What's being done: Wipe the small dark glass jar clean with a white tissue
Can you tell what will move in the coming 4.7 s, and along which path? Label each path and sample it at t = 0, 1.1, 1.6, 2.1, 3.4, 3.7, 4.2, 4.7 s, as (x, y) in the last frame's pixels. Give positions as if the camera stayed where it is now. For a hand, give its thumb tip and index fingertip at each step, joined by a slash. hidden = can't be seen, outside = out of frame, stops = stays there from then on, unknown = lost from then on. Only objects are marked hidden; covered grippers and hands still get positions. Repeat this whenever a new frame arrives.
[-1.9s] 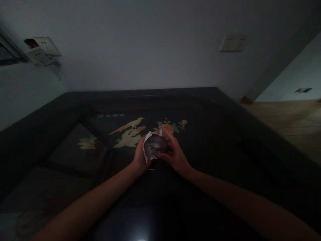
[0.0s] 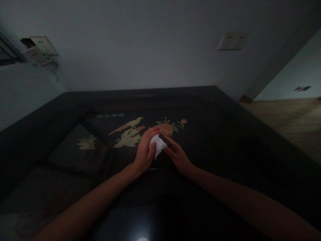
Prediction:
small dark glass jar: (162, 143) (159, 146) (163, 150) (157, 144) (158, 144) (160, 148) stops
white tissue: (158, 145) (152, 138) (160, 145) (151, 140) (150, 138) (153, 142) stops
left hand: (159, 142)/(162, 132) (152, 132)/(160, 132) (158, 144)/(166, 140) (151, 132)/(160, 134) (150, 132)/(159, 132) (149, 136)/(160, 134) (153, 134)/(161, 134) (151, 134)/(161, 134)
right hand: (163, 148)/(159, 137) (161, 153)/(157, 140) (158, 153)/(158, 141) (161, 151)/(157, 139) (162, 151)/(157, 139) (161, 154)/(156, 140) stops

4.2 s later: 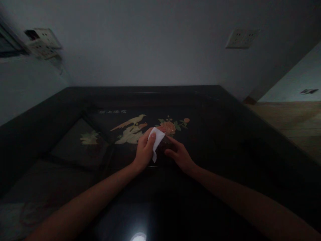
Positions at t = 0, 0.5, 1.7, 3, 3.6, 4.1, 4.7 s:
white tissue: (157, 139) (156, 137) (166, 142) (166, 142) (154, 139) (165, 142) (155, 137)
left hand: (156, 132)/(164, 132) (155, 131)/(164, 131) (163, 142)/(171, 136) (165, 148)/(173, 142) (153, 128)/(163, 132) (161, 141)/(169, 134) (154, 129)/(163, 132)

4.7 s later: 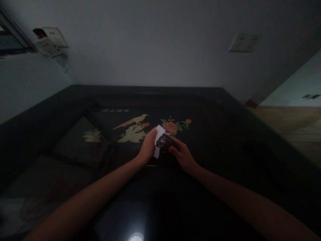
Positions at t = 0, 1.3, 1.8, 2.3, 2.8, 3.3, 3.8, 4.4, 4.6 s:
small dark glass jar: (165, 143) (163, 142) (162, 138) (166, 139) (172, 141) (171, 139) (169, 145) (167, 145) (164, 142)
white tissue: (159, 136) (157, 137) (155, 136) (160, 139) (165, 144) (164, 138) (163, 138) (163, 138) (158, 134)
left hand: (157, 129)/(166, 132) (157, 127)/(166, 130) (153, 129)/(161, 129) (156, 133)/(160, 126) (162, 137)/(170, 131) (162, 135)/(166, 126) (166, 140)/(171, 133) (164, 132)/(171, 129) (159, 125)/(168, 127)
right hand: (167, 147)/(164, 137) (166, 149)/(165, 136) (168, 143)/(174, 141) (169, 141)/(166, 138) (166, 149)/(167, 136) (169, 144)/(166, 135) (166, 153)/(164, 141) (164, 154)/(165, 138) (163, 154)/(164, 138)

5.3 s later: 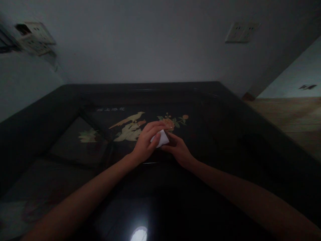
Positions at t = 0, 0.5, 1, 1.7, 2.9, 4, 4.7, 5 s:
small dark glass jar: (167, 142) (158, 140) (159, 142) (159, 143) (162, 143) (159, 141) (162, 142) (158, 138)
white tissue: (162, 139) (155, 131) (163, 143) (156, 132) (158, 135) (153, 130) (158, 134) (151, 132)
left hand: (160, 134)/(168, 129) (155, 124)/(163, 122) (161, 142)/(169, 137) (154, 127)/(163, 129) (153, 130)/(163, 128) (153, 126)/(162, 128) (156, 128)/(165, 127) (153, 124)/(163, 127)
right hand: (160, 149)/(160, 135) (159, 154)/(158, 135) (158, 154)/(159, 139) (158, 155)/(158, 138) (159, 151)/(158, 136) (158, 154)/(158, 137) (159, 148)/(159, 136) (159, 150)/(158, 137)

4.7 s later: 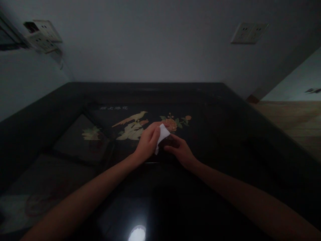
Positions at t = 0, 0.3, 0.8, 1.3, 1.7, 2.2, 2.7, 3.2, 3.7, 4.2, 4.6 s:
small dark glass jar: (165, 142) (161, 138) (162, 140) (164, 142) (161, 140) (160, 140) (160, 140) (164, 140) (168, 143) (163, 134) (170, 133)
white tissue: (162, 135) (155, 132) (169, 139) (159, 133) (156, 132) (168, 144) (154, 133) (159, 135) (163, 138) (155, 137) (155, 137)
left hand: (160, 128)/(169, 127) (157, 124)/(167, 127) (166, 138)/(174, 130) (159, 126)/(167, 128) (156, 126)/(165, 127) (166, 144)/(175, 140) (157, 125)/(167, 128) (155, 129)/(166, 127) (161, 134)/(170, 132) (157, 125)/(165, 125) (152, 123)/(160, 123)
right hand: (163, 149)/(162, 136) (162, 151)/(162, 137) (162, 150)/(163, 138) (163, 150)/(162, 137) (163, 151)/(161, 137) (163, 152)/(163, 142) (163, 150)/(162, 136) (164, 149)/(162, 137) (164, 148)/(163, 137) (168, 143)/(164, 134) (176, 137)/(169, 131)

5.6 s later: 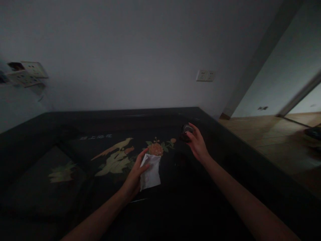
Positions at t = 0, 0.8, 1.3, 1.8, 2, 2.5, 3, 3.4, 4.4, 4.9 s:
small dark glass jar: (187, 133) (181, 143) stops
white tissue: (150, 171) (151, 172) (151, 173) (150, 172) (148, 170) (155, 166) (180, 172) (193, 174) stops
left hand: (151, 163)/(147, 149) (152, 164)/(149, 150) (152, 163)/(150, 151) (148, 161)/(147, 150) (142, 159)/(143, 150) (144, 158)/(151, 157) (159, 169)/(158, 156) (183, 180)/(188, 166) (190, 187)/(186, 163) (152, 196)/(156, 203)
right hand: (187, 133)/(190, 125) (177, 147)/(177, 137) (175, 148)/(176, 138) (175, 148)/(177, 135) (171, 145)/(172, 142) (161, 156)/(158, 160) (187, 165)/(184, 166) (197, 163)/(194, 159) (195, 177)/(193, 159) (164, 209)/(164, 213)

